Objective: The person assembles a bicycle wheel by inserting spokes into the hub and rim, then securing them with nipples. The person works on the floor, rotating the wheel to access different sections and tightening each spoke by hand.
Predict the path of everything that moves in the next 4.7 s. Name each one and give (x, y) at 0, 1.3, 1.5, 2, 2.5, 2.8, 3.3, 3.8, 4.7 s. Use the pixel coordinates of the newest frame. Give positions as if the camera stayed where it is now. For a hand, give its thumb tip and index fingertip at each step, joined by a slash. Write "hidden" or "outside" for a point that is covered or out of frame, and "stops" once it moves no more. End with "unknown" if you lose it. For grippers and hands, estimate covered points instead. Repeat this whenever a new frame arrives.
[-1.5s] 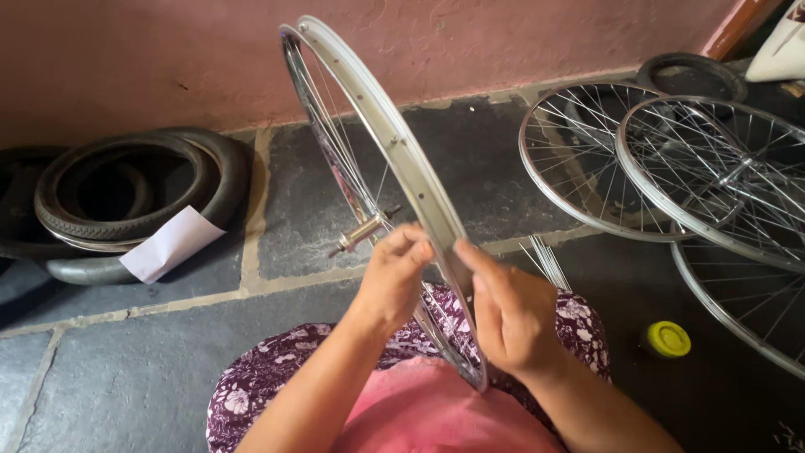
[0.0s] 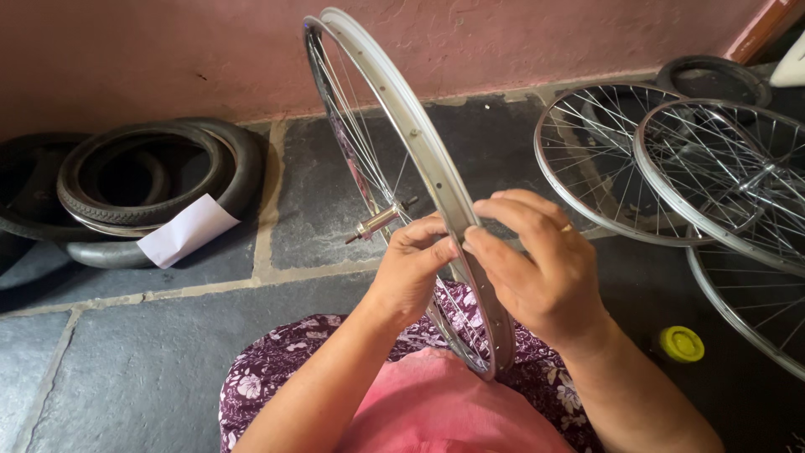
partly laced bicycle wheel: (402, 204) (401, 203) (401, 201) (366, 178) (335, 176) (343, 184) (351, 182) (358, 180) (337, 180)
left hand: (458, 247)/(462, 232) (450, 230)/(463, 224) (447, 219)/(466, 224) (349, 209)/(336, 161) (227, 241)/(234, 194) (243, 257)/(254, 205) (257, 260)/(273, 209) (267, 262)/(283, 213) (257, 259)/(258, 212)
right hand: (475, 239)/(468, 226) (489, 355)/(516, 319) (480, 352)/(506, 316) (376, 356)/(370, 313) (403, 196)/(401, 192) (391, 177)/(394, 174) (363, 149)/(383, 107) (370, 144)/(375, 129) (336, 187)/(307, 148)

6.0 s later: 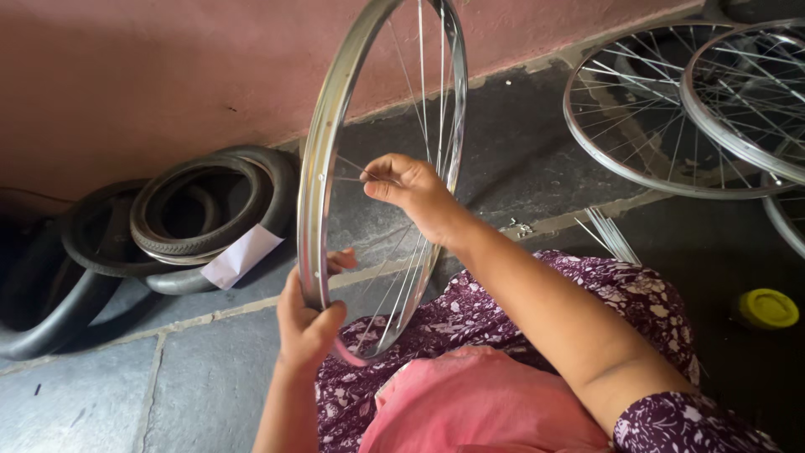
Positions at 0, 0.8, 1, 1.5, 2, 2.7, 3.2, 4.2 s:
partly laced bicycle wheel: (387, 179) (373, 193) (366, 196) (343, 187) (342, 187) (389, 180) (428, 199) (423, 196)
left hand: (335, 312)/(334, 265) (351, 249)/(362, 205) (331, 298)/(335, 254) (295, 324)/(292, 277) (262, 320)/(273, 271) (402, 236)/(399, 212) (495, 284)/(510, 251) (482, 229)/(493, 224)
right hand: (366, 191)/(363, 182) (376, 214)/(365, 203) (471, 192)/(460, 177) (538, 234)/(534, 232) (535, 238)/(535, 241) (502, 285)/(497, 292) (521, 370)/(519, 361) (573, 332)/(568, 330)

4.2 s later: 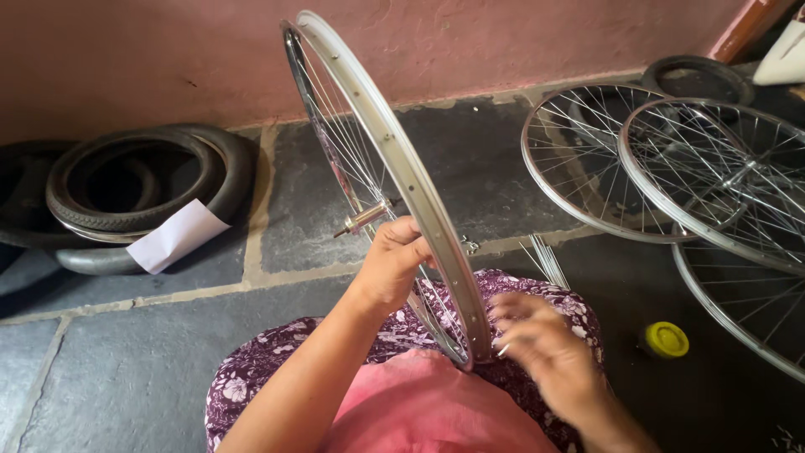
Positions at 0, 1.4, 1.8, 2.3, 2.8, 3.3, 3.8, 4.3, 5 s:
small metal spoke nipple: (503, 351) (450, 247) (450, 245) (447, 253) hidden hidden hidden hidden hidden
left hand: (436, 241)/(447, 238) (444, 245)/(454, 242) (439, 254)/(447, 235) (429, 255)/(437, 233) (435, 255)/(448, 248) (435, 246)/(454, 249) (431, 247)/(449, 254) (432, 246)/(448, 248) (427, 221)/(446, 215)
right hand: (507, 348)/(503, 346) (463, 252)/(457, 242) (470, 260)/(454, 244) (469, 273)/(450, 248) (471, 328)/(481, 293) (475, 350)/(508, 309) (457, 352)/(492, 306) (457, 355)/(485, 310) (449, 330)/(480, 286)

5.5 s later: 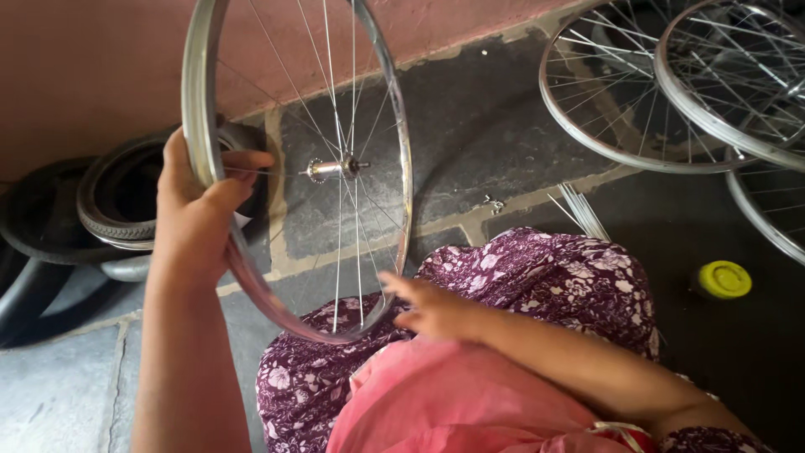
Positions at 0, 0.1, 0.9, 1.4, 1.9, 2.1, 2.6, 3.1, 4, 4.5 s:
partly laced bicycle wheel: (312, 157) (310, 158) (310, 186) (354, 135) (403, 192) (410, 201) (405, 204) (393, 174) (403, 199) (391, 171)
left hand: (244, 181)/(217, 120) (236, 189)/(215, 128) (290, 328)/(233, 259) (269, 271)/(227, 230) (340, 283)/(319, 263) (352, 286)/(339, 275) (307, 283)/(333, 286) (294, 279)/(318, 281) (306, 282)/(330, 289) (288, 278)/(313, 281)
right hand: (401, 324)/(384, 274) (412, 302)/(406, 267) (407, 257)/(405, 274) (523, 179)/(542, 172) (523, 191)/(539, 180) (523, 189)/(540, 177) (520, 185)/(522, 202) (533, 162)/(529, 174) (522, 185)/(525, 202) (535, 156)/(532, 170)

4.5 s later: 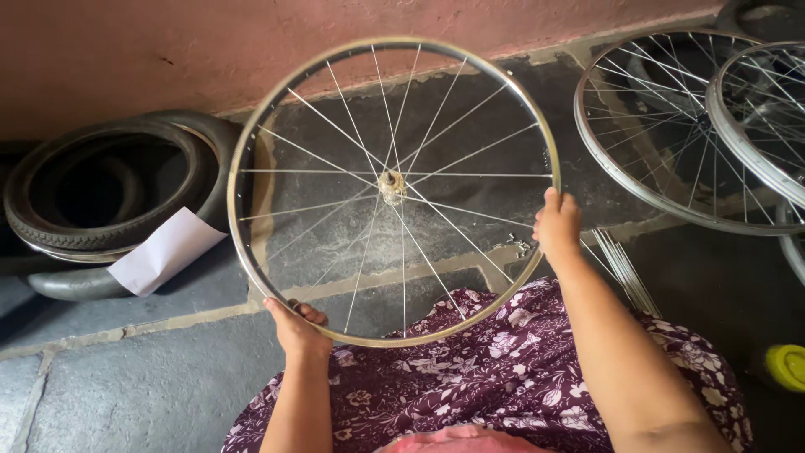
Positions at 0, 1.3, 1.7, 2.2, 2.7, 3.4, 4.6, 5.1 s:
partly laced bicycle wheel: (394, 190) (413, 212) (434, 157) (438, 160) (356, 180) (316, 213) hidden (286, 200)
left hand: (263, 303)/(293, 307) (288, 300)/(317, 305) (332, 295)/(362, 299) (416, 314)/(432, 324) (124, 27)/(178, 29) (222, 7)/outside unknown
right hand: (550, 189)/(545, 204) (532, 195)/(544, 201) (538, 75)/(553, 41) outside (389, 71)/(395, 23) (377, 150)/(405, 133) (597, 302)/(608, 293) (578, 273)/(580, 271)

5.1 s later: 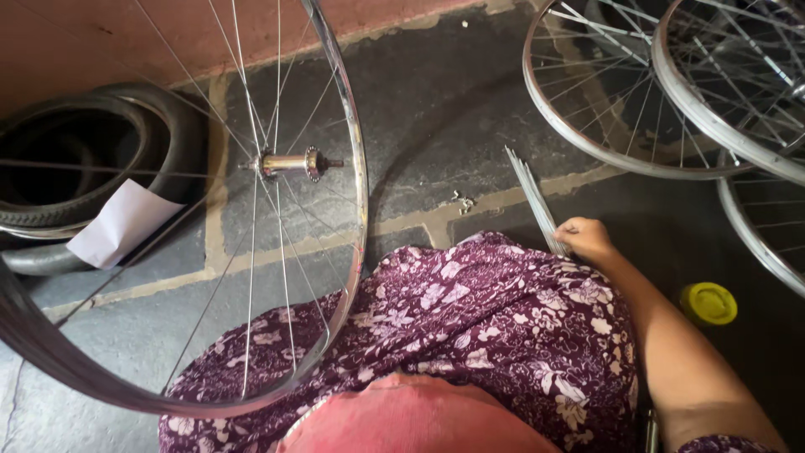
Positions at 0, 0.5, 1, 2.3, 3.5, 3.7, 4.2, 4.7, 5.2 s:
partly laced bicycle wheel: (208, 164) (239, 170) (257, 183) (209, 197) (190, 196) (190, 195) (195, 192) (231, 160) (245, 145)
thin metal spoke: (538, 204) (490, 188) (419, 164) (201, 246) (239, 231) (250, 224) (428, 154) (445, 155) (532, 187)
left hand: (111, 60)/(105, 53) (108, 22)/(103, 17) unknown
right hand: (546, 230)/(548, 228) (519, 152)/(520, 151) (348, 189)/(354, 184) (333, 208)/(337, 166) (334, 210)/(334, 169) (334, 210)/(334, 169) (335, 207)/(335, 164) (393, 157)/(389, 154) (522, 171)/(532, 175)

